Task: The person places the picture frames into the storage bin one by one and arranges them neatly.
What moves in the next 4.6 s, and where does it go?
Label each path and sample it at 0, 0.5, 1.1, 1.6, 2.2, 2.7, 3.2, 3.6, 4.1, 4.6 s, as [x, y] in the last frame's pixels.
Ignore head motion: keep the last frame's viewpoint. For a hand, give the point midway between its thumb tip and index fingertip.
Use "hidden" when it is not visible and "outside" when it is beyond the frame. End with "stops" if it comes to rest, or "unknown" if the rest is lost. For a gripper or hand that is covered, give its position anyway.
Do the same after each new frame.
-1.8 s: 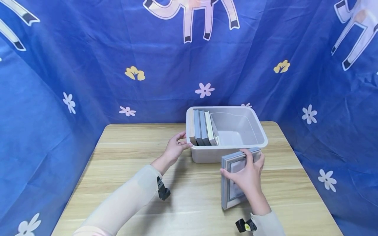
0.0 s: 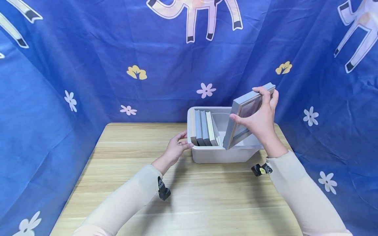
grey picture frame: [247, 117] [244, 111] [237, 120] [233, 123] [226, 128] [221, 129] [219, 128] stops
right hand: [233, 101] [226, 101] [222, 115] [219, 125] [213, 132] [210, 135] [209, 136] [208, 136] [208, 136] [209, 133]

